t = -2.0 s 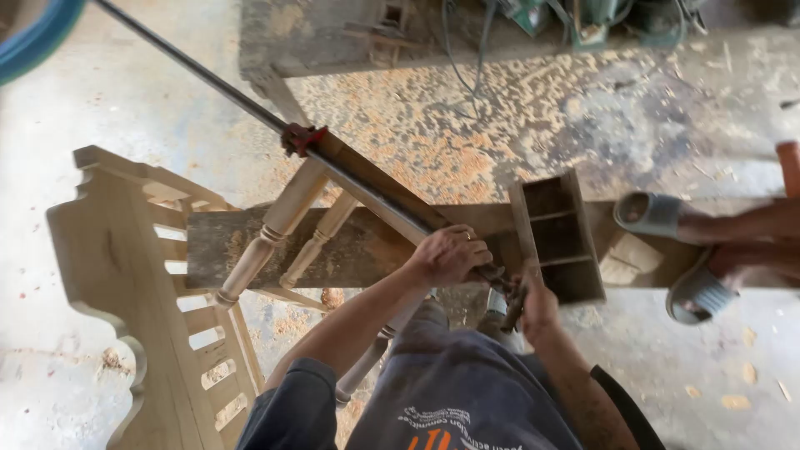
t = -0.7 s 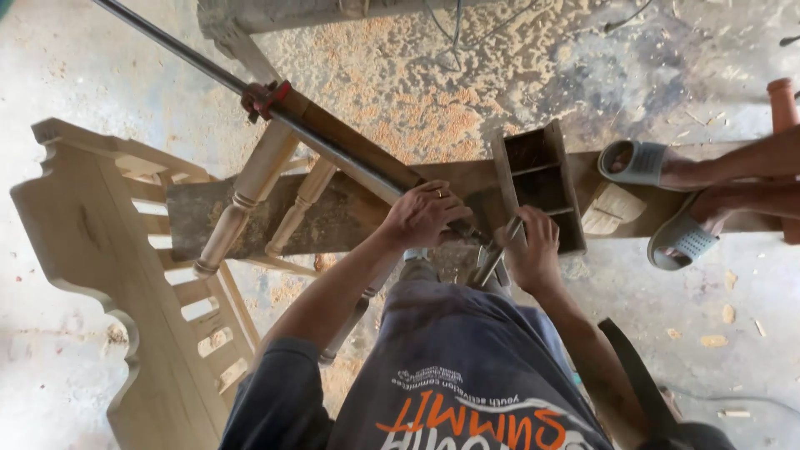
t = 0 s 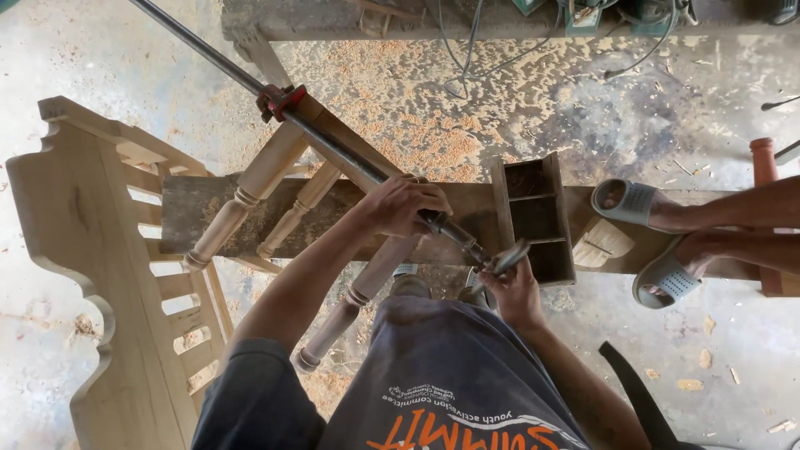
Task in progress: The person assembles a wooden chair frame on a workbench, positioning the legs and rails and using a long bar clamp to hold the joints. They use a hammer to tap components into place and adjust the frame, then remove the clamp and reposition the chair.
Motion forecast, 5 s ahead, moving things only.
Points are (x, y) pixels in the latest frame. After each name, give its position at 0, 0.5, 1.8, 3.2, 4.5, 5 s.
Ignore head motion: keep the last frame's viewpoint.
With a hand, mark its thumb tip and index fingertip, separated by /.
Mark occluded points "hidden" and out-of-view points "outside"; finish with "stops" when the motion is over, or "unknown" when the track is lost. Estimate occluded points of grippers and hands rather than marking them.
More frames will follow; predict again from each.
wooden chair frame with turned legs: (348, 172) (352, 173) (333, 184) stops
left hand: (428, 239)/(447, 214) (432, 244)/(448, 217) (292, 117)/(273, 94) (275, 120)/(263, 92) (282, 113)/(271, 92) (277, 114)/(269, 94)
right hand: (483, 272)/(498, 257) (501, 269)/(497, 250) (480, 280)/(464, 249) (474, 286)/(463, 252) (473, 294)/(461, 255) (474, 295)/(461, 258)

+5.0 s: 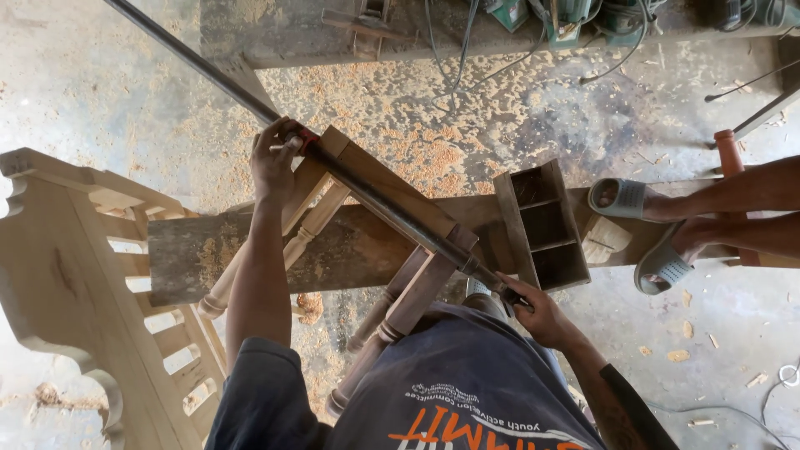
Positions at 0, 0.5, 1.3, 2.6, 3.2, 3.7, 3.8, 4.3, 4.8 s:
long metal bar clamp with red jaw: (312, 150) (319, 139) (328, 148) (318, 156) (328, 154) (327, 153) (327, 151) (324, 137) (313, 138)
left hand: (298, 139)/(287, 119) (310, 122)/(296, 107) (312, 119)/(297, 108) (410, 175)/(395, 138) (460, 263)/(468, 263) (471, 293)/(469, 260) (460, 267)/(476, 257) (474, 296)/(471, 261) (480, 294)/(475, 263)
right hand: (520, 307)/(500, 271) (521, 310)/(502, 273) (519, 313)/(500, 274) (514, 291)/(510, 289) (511, 299)/(531, 294) (559, 330)/(535, 336) (550, 307)/(537, 306) (497, 343)/(504, 329) (564, 296)/(542, 293)

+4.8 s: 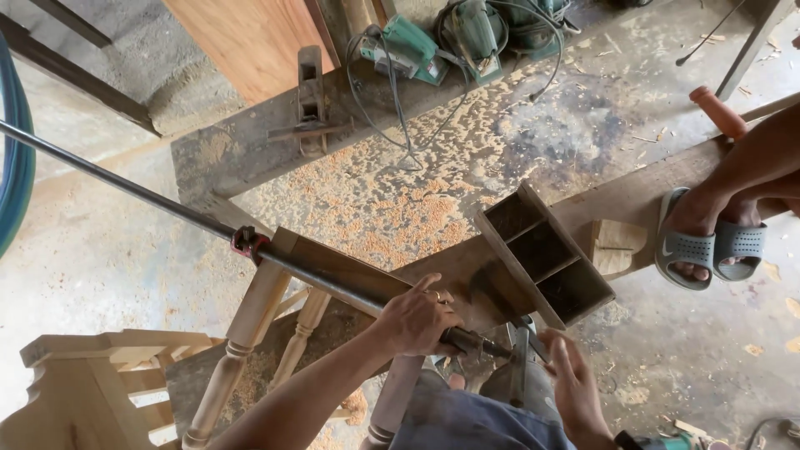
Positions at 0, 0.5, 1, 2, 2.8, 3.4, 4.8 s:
left hand: (459, 362)/(455, 324) (452, 347)/(454, 311) (445, 343)/(453, 315) (438, 348)/(448, 317) (434, 342)/(439, 311) (441, 346)/(449, 321) (449, 330)/(455, 322)
right hand: (559, 338)/(543, 337) (558, 320)/(539, 321) (598, 362)/(572, 406) (581, 334)/(561, 352) (492, 352)/(492, 354) (513, 350)/(515, 342) (519, 339)/(511, 348)

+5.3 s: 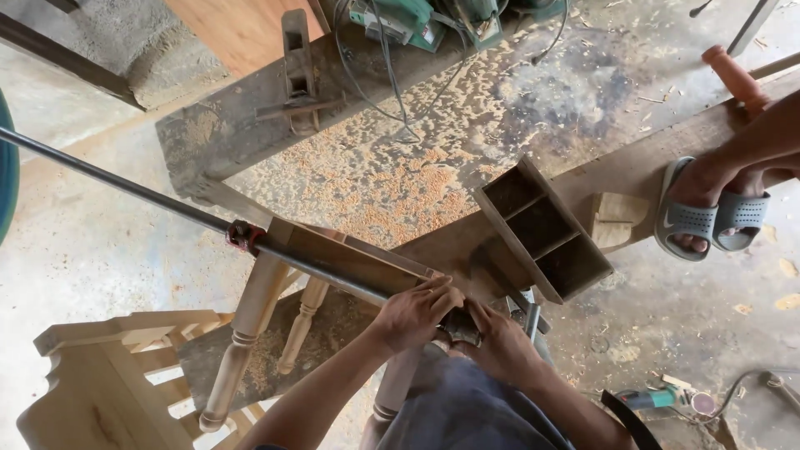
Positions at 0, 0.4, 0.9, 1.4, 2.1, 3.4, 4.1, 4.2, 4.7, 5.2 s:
long metal bar clamp with red jaw: (270, 249) (280, 241) (284, 243) (272, 229) (285, 231) (289, 229) (291, 227) (291, 226) (291, 224) (303, 221)
left hand: (455, 331)/(457, 302) (448, 316)/(458, 293) (447, 319)/(454, 280) (269, 217)/(244, 207) (263, 210)/(262, 207) (263, 209)/(259, 202) (265, 210)/(262, 201) (264, 209)/(263, 202) (269, 208)/(265, 200) (294, 206)/(262, 189)
right hand: (453, 351)/(460, 302) (460, 327)/(467, 279) (468, 325)/(459, 284) (466, 325)/(462, 292) (463, 325)/(464, 296) (462, 323)/(462, 291) (465, 319)/(464, 287) (467, 319)/(463, 287) (457, 315)/(462, 285) (456, 316)/(462, 288)

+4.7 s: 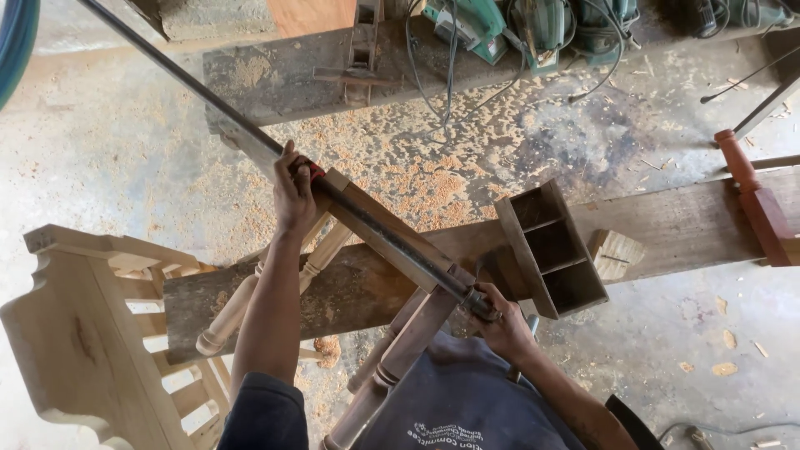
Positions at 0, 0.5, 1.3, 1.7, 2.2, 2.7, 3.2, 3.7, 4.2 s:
left hand: (301, 164)/(298, 154) (325, 169)/(300, 142) (327, 171)/(305, 147) (337, 177)/(310, 140) (340, 180)/(292, 142) (322, 208)/(304, 214) (296, 181)/(305, 186) (281, 150)/(296, 157) (282, 152)/(297, 158)
right hand: (464, 314)/(474, 286) (463, 314)/(473, 289) (464, 315)/(477, 288) (461, 316)/(474, 286) (467, 324)/(481, 295) (470, 319)/(477, 287) (467, 326)/(478, 295) (470, 327)/(486, 292) (487, 343)/(512, 304)

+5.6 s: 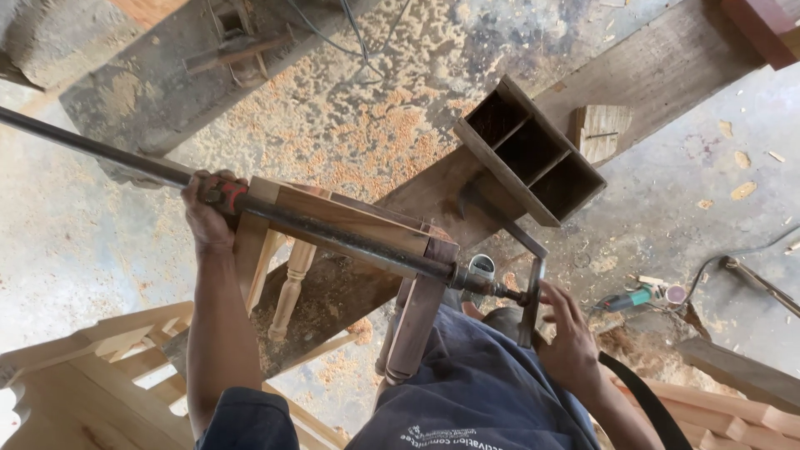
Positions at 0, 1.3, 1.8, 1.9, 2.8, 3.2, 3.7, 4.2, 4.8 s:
long metal bar clamp with red jaw: (252, 205) (256, 202) (254, 201) (254, 200) (254, 210) (227, 194) (247, 181) (280, 176) (298, 184)
wooden chair frame with turned legs: (335, 250) (335, 250) (335, 250) (335, 250) (335, 250) (335, 250) (320, 229) (350, 233) (366, 240)
claw hammer: (504, 221) (504, 221) (504, 221) (504, 221) (504, 221) (504, 221) (485, 196) (523, 191) (523, 220)
left hand: (192, 177)/(211, 173) (192, 181)/(221, 170) (190, 181)/(218, 166) (189, 181)/(218, 166) (189, 183)/(215, 173) (438, 299)/(356, 267) (436, 287)/(390, 253) (441, 292)/(405, 257) (444, 290)/(411, 255)
right hand: (523, 324)/(543, 280) (556, 288)/(523, 297) (541, 291)/(525, 285) (542, 284)/(528, 282) (534, 319)/(524, 280) (537, 276)/(516, 271) (483, 217)/(482, 187) (504, 176)/(494, 183) (489, 213)/(484, 210)

